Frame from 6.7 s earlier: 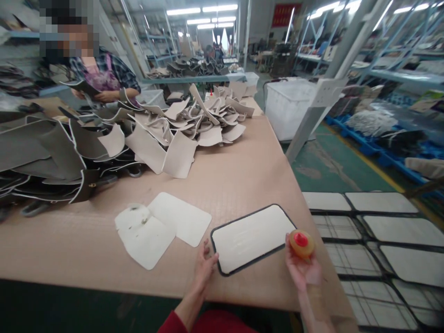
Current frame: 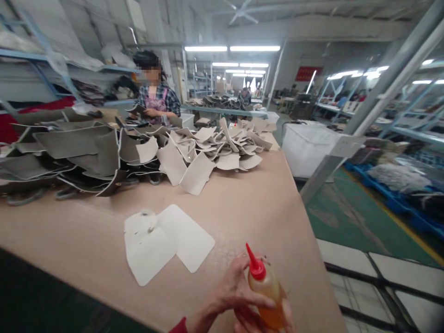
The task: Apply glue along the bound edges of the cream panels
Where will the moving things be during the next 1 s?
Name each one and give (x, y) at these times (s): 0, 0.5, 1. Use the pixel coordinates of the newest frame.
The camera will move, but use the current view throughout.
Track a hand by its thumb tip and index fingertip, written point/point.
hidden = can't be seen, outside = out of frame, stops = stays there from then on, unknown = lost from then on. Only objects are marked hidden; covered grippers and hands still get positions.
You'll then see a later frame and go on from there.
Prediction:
glue bottle with red nozzle: (266, 292) (246, 229) (258, 226)
left hand: (280, 319)/(269, 269) (246, 228)/(242, 214) (267, 231)/(251, 206)

